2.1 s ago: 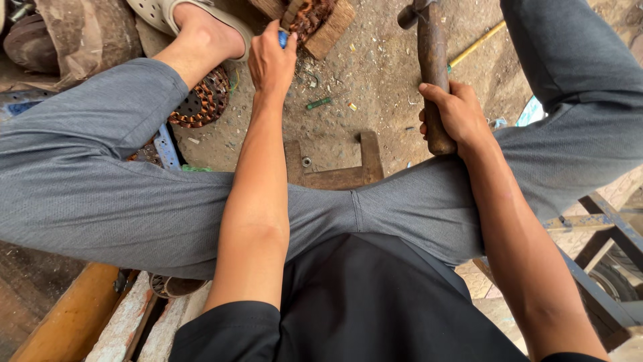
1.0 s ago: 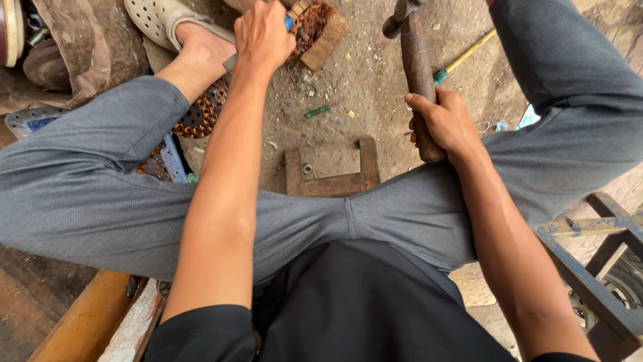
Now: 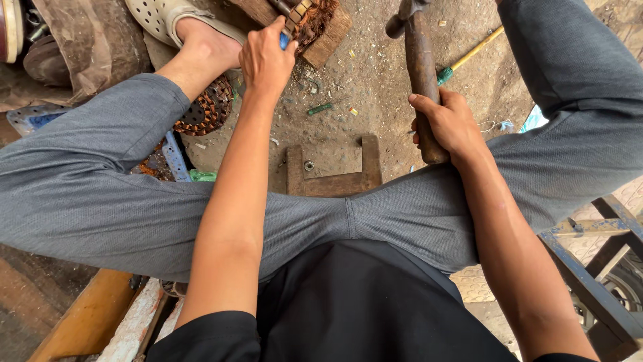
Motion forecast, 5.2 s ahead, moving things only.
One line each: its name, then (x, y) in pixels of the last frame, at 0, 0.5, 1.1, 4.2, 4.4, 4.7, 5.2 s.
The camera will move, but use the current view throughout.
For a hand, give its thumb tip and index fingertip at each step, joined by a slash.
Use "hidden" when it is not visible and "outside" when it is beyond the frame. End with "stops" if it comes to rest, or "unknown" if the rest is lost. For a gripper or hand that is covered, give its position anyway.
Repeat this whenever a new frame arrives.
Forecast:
wooden-handled ball-peen hammer: (422, 70) (419, 72) (423, 69) (416, 75) (417, 76) (412, 72) (403, 72)
blue-handled chisel: (282, 40) (298, 33) (301, 29) hidden (284, 17) (293, 18) (274, 8)
left hand: (293, 44)/(280, 15) (292, 26)/outside (295, 22)/(290, 6) unknown
right hand: (413, 96)/(415, 103) (410, 98)/(414, 103) (414, 97)/(417, 103) (406, 102)/(414, 107) (407, 102)/(414, 107) (403, 103)/(415, 106) (398, 107)/(410, 101)

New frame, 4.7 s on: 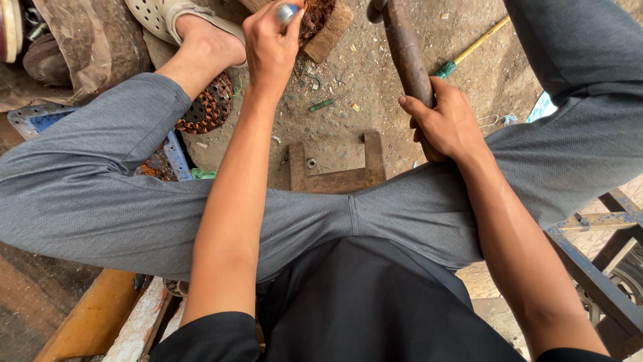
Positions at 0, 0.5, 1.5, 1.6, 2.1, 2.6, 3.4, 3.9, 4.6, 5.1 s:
wooden-handled ball-peen hammer: (412, 66) (402, 66) (340, 74) (340, 63) (356, 45) (362, 35) (438, 11) (450, 84) (431, 77) (363, 28)
blue-handled chisel: (289, 13) (270, 4) hidden hidden (310, 15) (305, 3) outside outside outside outside
left hand: (300, 9)/(297, 6) (288, 1)/(284, 0) (309, 15)/(306, 14) (306, 15)/(304, 9) (314, 13)/outside (306, 15)/outside outside outside outside (318, 0)/outside
right hand: (402, 98)/(416, 100) (398, 102)/(410, 96) (349, 117)/(365, 75) (364, 118)/(381, 90) (378, 107)/(399, 62) (400, 102)/(421, 69) (426, 97)/(449, 83) (429, 133)/(434, 140) (415, 130)/(427, 130) (379, 90)/(403, 67)

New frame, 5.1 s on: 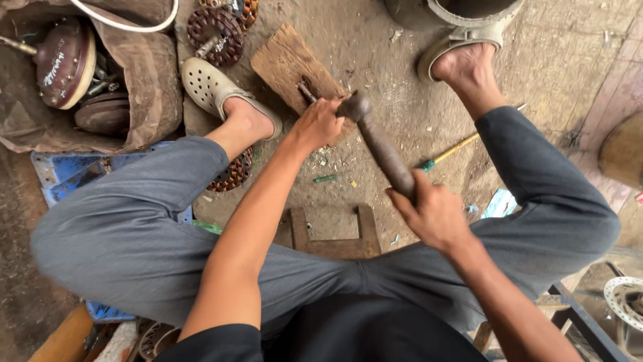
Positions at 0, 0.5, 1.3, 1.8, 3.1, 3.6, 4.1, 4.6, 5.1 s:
wooden-handled ball-peen hammer: (383, 151) (426, 150) (395, 147) (421, 153) (454, 197) (448, 196) (402, 172) (381, 158) (377, 161)
blue-handled chisel: (338, 109) (344, 117) (343, 120) (336, 110) (324, 102) (339, 121) (348, 120) (346, 117) (344, 113)
left hand: (337, 114)/(347, 103) (344, 118)/(345, 111) (354, 112)/(350, 100) (344, 112)/(344, 96) (332, 97)/(326, 95) (339, 105)/(347, 96) (344, 113)/(336, 90) (345, 116)/(333, 88) (348, 112)/(340, 90)
right hand: (391, 195)/(410, 182) (410, 185)/(430, 173) (413, 194)/(426, 166) (417, 198)/(430, 194) (439, 224)/(440, 231) (434, 225)/(436, 232) (397, 207)/(411, 193) (394, 203)/(410, 177) (392, 208)/(407, 189)

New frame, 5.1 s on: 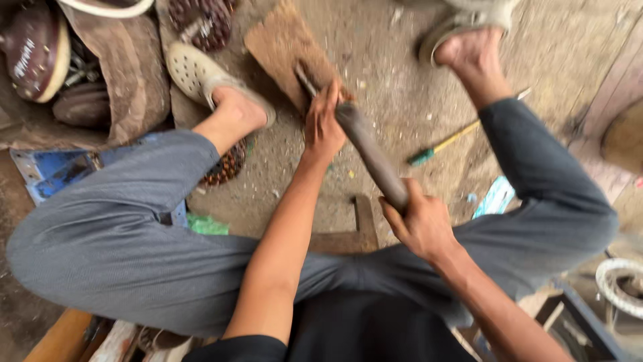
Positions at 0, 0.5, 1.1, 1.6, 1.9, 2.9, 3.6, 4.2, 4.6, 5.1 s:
wooden-handled ball-peen hammer: (374, 156) (431, 145) (457, 176) (455, 180) (443, 178) (398, 135) (473, 177) (436, 185) (435, 182) (443, 175)
blue-handled chisel: (340, 103) (337, 99) (294, 85) (316, 102) (325, 97) (339, 109) (381, 71) (393, 65) (387, 66) (364, 51)
left hand: (343, 101)/(336, 77) (338, 92)/(332, 75) (311, 81)/(310, 73) (325, 107)/(322, 99) (335, 103)/(340, 92) (332, 111)/(350, 98) (303, 47)/(306, 20) (392, 80)/(382, 70) (381, 73)/(374, 59) (364, 49)/(349, 46)
right hand: (389, 206)/(405, 186) (425, 192)/(435, 189) (439, 210)/(442, 216) (438, 210)/(440, 216) (429, 212)/(434, 215) (408, 187)/(426, 167) (456, 207)/(457, 214) (431, 210)/(433, 218) (429, 205)/(429, 215) (434, 198)/(435, 205)

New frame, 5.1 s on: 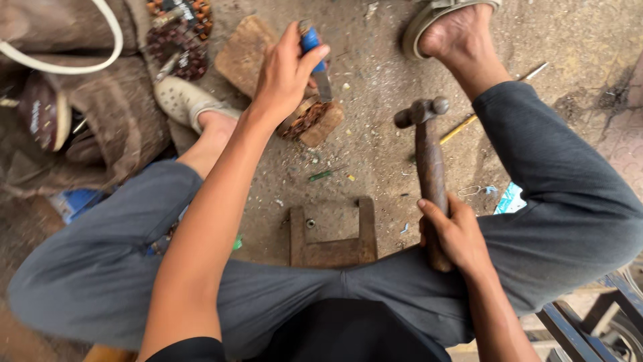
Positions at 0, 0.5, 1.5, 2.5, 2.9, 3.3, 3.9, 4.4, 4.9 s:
wooden-handled ball-peen hammer: (431, 175) (429, 173) (430, 174) (406, 176) (408, 175) stops
blue-handled chisel: (315, 58) (287, 107) (282, 79) (273, 107) (276, 106) (267, 99) (288, 101) (289, 107) (289, 109)
left hand: (324, 53)/(311, 51) (302, 104)/(288, 96) (293, 70)/(280, 67) (292, 118)/(285, 107) (292, 116)/(284, 109) (274, 95)/(271, 93) (298, 103)/(295, 87) (308, 105)/(286, 95) (302, 110)/(294, 95)
right hand: (422, 202)/(426, 209) (421, 200)/(424, 206) (422, 198)/(425, 205) (401, 205)/(418, 216) stops

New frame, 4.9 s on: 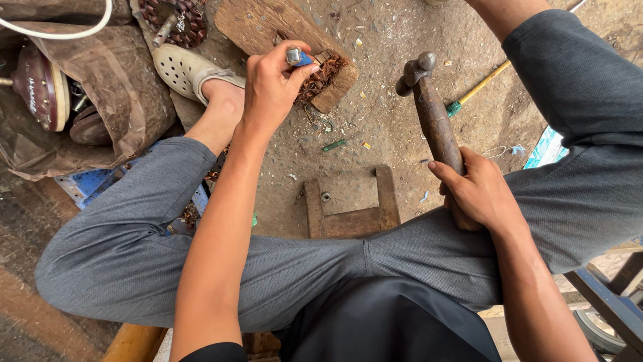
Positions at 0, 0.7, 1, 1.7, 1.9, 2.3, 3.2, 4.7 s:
wooden-handled ball-peen hammer: (439, 133) (430, 129) (395, 130) (435, 111) (399, 102) (453, 104) (457, 108) (439, 136)
blue-handled chisel: (303, 59) (319, 64) (326, 81) (334, 71) (333, 71) (337, 72) (323, 59) (287, 69)
left hand: (316, 65)/(306, 47) (329, 71)/(324, 64) (319, 80)/(326, 74) (334, 73)/(336, 64) (330, 76)/(331, 64) (328, 73)/(331, 61) (320, 67)/(325, 55) (283, 56)/(294, 67)
right hand: (432, 163)/(448, 176) (428, 169)/(443, 160) (391, 178)/(406, 143) (405, 167)/(427, 146) (405, 164)/(424, 143) (407, 153)/(424, 139) (441, 163)/(448, 169) (430, 166)/(440, 176)

